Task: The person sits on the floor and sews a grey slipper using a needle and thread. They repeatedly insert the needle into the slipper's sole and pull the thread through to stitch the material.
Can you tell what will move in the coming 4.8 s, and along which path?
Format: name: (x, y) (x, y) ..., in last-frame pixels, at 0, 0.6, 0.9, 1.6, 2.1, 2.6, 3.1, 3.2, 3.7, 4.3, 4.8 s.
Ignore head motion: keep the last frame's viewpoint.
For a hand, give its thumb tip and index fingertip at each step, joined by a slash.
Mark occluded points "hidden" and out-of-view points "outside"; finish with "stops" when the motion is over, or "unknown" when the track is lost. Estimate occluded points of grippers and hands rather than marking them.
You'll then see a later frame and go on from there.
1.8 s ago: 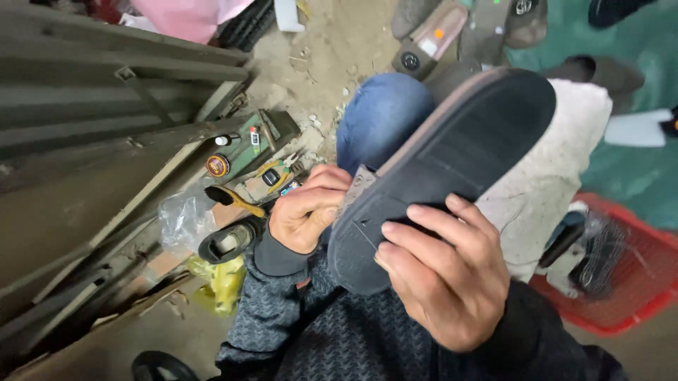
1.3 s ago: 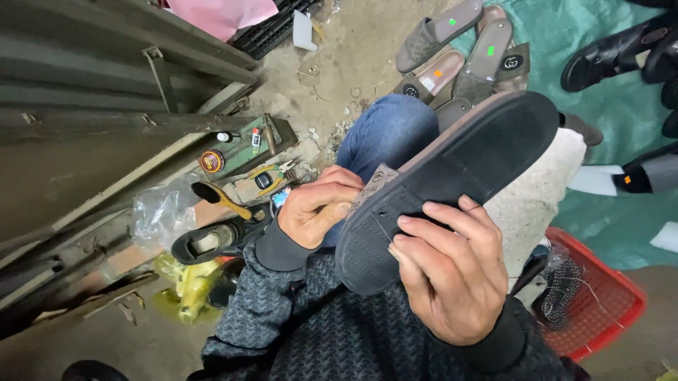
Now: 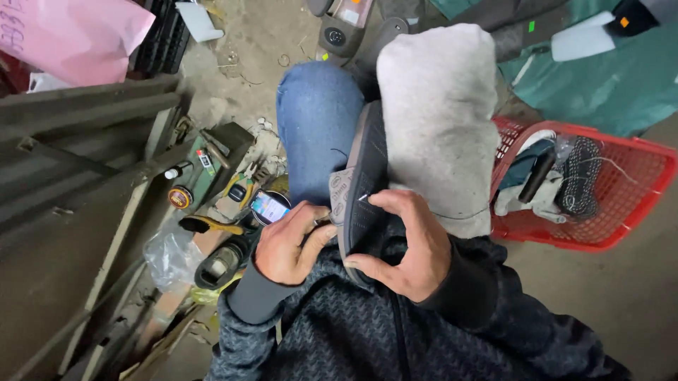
grey slide slipper: (360, 190) (367, 188) (369, 185) (385, 186) (473, 149) (465, 151) (487, 151) (486, 151) (454, 148) (460, 154) (455, 156)
wooden-handled sewing awl: (326, 215) (326, 216) (322, 217) (292, 210) (362, 169) (425, 129) (436, 143) (431, 143) (404, 160) (439, 134) (457, 116)
left hand: (334, 231)/(327, 217) (344, 219)/(327, 216) (342, 216)/(315, 226) (318, 209)/(313, 204) (378, 179)/(377, 172) (434, 143)/(428, 128) (435, 150)/(438, 151) (432, 149)/(441, 148) (426, 171)/(446, 167) (430, 143)/(447, 133) (435, 122)/(464, 98)
right hand: (354, 261)/(373, 198) (355, 260)/(383, 184) (359, 255)/(385, 180) (375, 259)/(387, 186) (563, 136)/(545, 106) (541, 116)/(529, 94) (553, 127)/(554, 102) (544, 136)/(555, 104) (495, 134)/(517, 113) (518, 104)/(495, 91) (520, 111)/(502, 98)

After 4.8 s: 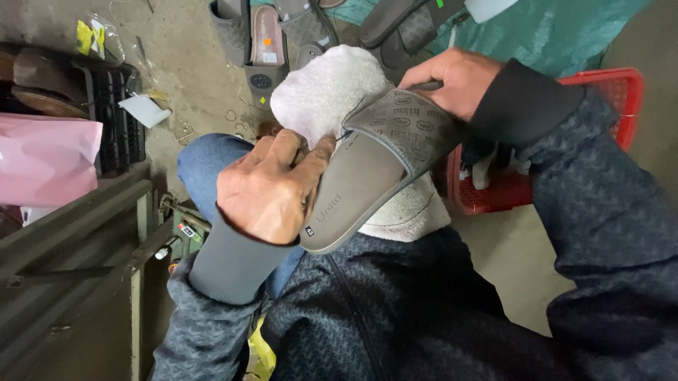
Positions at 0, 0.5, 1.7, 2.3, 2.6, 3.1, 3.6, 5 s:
grey slide slipper: (379, 164) (372, 165) (374, 161) (369, 165) (370, 165) (372, 163) (370, 157) (302, 227)
wooden-handled sewing awl: (331, 146) (332, 143) (323, 161) (350, 173) (325, 152) (337, 154) hidden (244, 250)
left hand: (314, 159)/(328, 129) (307, 161)/(330, 143) (306, 174)/(319, 163) (338, 178)/(344, 166) (304, 162)/(318, 147) (324, 163)/(331, 149) (282, 171)/(284, 179) (262, 231)/(271, 223)
right hand: (414, 104)/(399, 96) (405, 99)/(397, 91) (406, 99)/(399, 88) (409, 98)/(397, 85) (399, 99)/(398, 86) (400, 97)/(400, 88) (407, 96)/(400, 86) (343, 213)/(316, 171)

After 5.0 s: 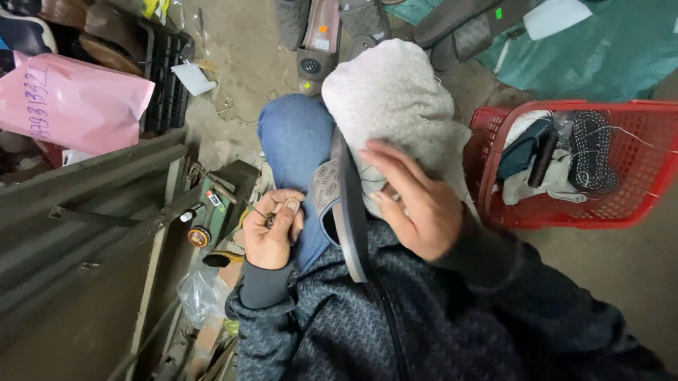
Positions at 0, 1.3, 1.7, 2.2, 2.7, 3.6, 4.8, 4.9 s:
grey slide slipper: (341, 203) (375, 191) (430, 158) (432, 162) (424, 160) (432, 159) (342, 188) (342, 187)
wooden-handled sewing awl: (271, 220) (264, 197) (297, 196) (395, 145) (407, 135) hidden (295, 196) (301, 188)
left hand: (291, 205)/(300, 199) (286, 185)/(284, 174) (306, 215)/(298, 165) (361, 169)/(384, 146) (391, 149)/(400, 130) (391, 152)/(401, 124) (290, 205)/(297, 191) (295, 200)/(301, 186)
right hand: (382, 197)/(366, 150) (410, 229)/(405, 180) (527, 126)/(507, 114) (516, 114)/(494, 103) (507, 118)/(485, 106) (501, 126)/(477, 110) (350, 236)/(358, 212) (351, 235)/(360, 212)

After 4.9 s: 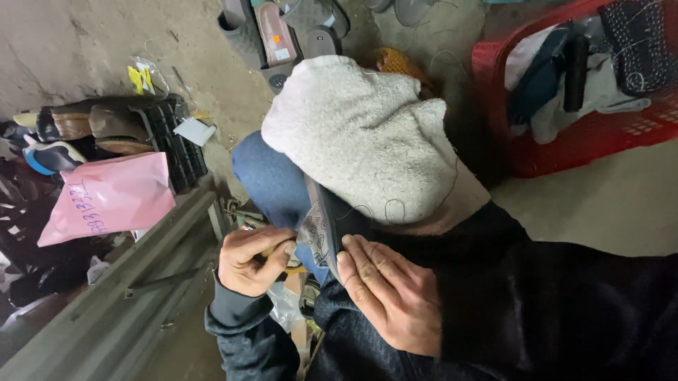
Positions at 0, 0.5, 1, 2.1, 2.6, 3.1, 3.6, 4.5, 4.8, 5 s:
grey slide slipper: (324, 231) (323, 233) (325, 234) (330, 231) (323, 242) (336, 246) (336, 246) (309, 247) (317, 264) (314, 263)
wooden-handled sewing awl: (293, 238) (294, 234) (300, 250) (304, 233) (289, 244) (305, 247) (305, 254) (301, 256) (292, 267) (286, 266)
black sewing thread: (394, 208) (394, 208) (394, 208) (394, 208) (394, 208) (370, 201) (368, 258) hidden hidden hidden
left hand: (292, 251)/(292, 237) (289, 247)/(294, 234) (316, 250)/(304, 259) (289, 240)/(299, 232) (289, 249)/(296, 239) (306, 256)/(304, 248) (307, 262)/(308, 253) (329, 249)/(297, 259) (318, 265)/(285, 253) (316, 275)/(274, 259)
right hand: (344, 278)/(340, 259) (344, 275)/(341, 259) (344, 281)/(340, 262) (346, 270)/(349, 255) (344, 342)/(321, 272) (376, 186)/(362, 178) (395, 299)/(382, 304) (360, 259)/(319, 246) (399, 238)/(355, 238) (406, 228)/(355, 233)

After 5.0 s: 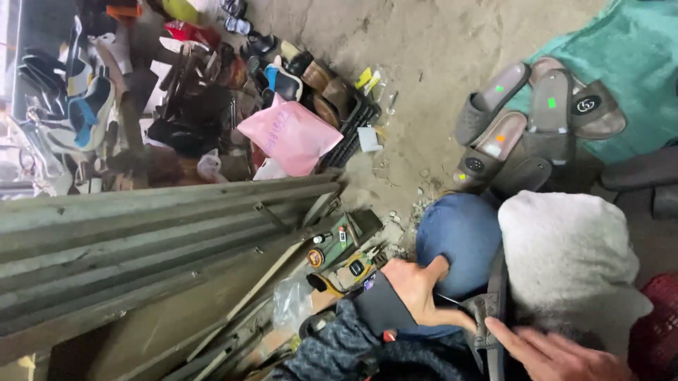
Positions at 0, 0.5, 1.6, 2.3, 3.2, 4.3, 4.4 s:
grey slide slipper: (492, 320) (469, 334) (469, 334) (469, 334) (574, 360) (531, 342) (520, 321)
wooden-handled sewing awl: (443, 295) hidden (413, 288) (436, 293) (529, 333) (468, 303) (465, 305)
black sewing thread: hidden hidden (450, 292) (464, 302) hidden hidden hidden
left hand: (473, 327)/(432, 280) (402, 283)/(379, 271) (429, 297)/(407, 287) (442, 295)/(452, 299) (515, 324)/(521, 328) (482, 321)/(478, 309) (475, 319)/(469, 314)
right hand: (539, 355)/(494, 318) (529, 340)/(513, 311) (464, 293)/(461, 295) (469, 306)/(471, 281) outside/(654, 368) outside outside

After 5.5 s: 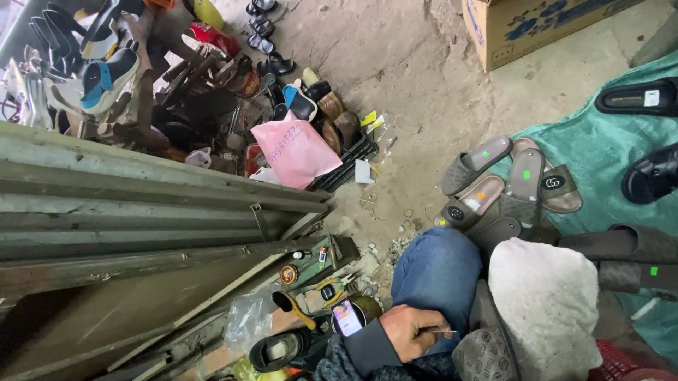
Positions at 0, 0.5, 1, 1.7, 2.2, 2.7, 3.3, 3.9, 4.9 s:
grey slide slipper: (487, 344) (487, 344) (494, 369) (558, 374) (552, 371) (566, 374) (562, 373) (538, 370) (504, 373)
wooden-handled sewing awl: (436, 332) (433, 332) (431, 331) (429, 316) (422, 313) (522, 344) (550, 344) (465, 328) hidden
black sewing thread: hidden hidden hidden (579, 358) (579, 358) (579, 358) (579, 358) (489, 326) hidden
left hand: (429, 337)/(444, 336) (442, 354)/(459, 353) (434, 343)/(446, 327) (432, 333)/(440, 311) (425, 328)/(429, 310) (515, 355)/(533, 337) (531, 350)/(550, 335) (445, 340)/(462, 331) (480, 323)/(469, 322)

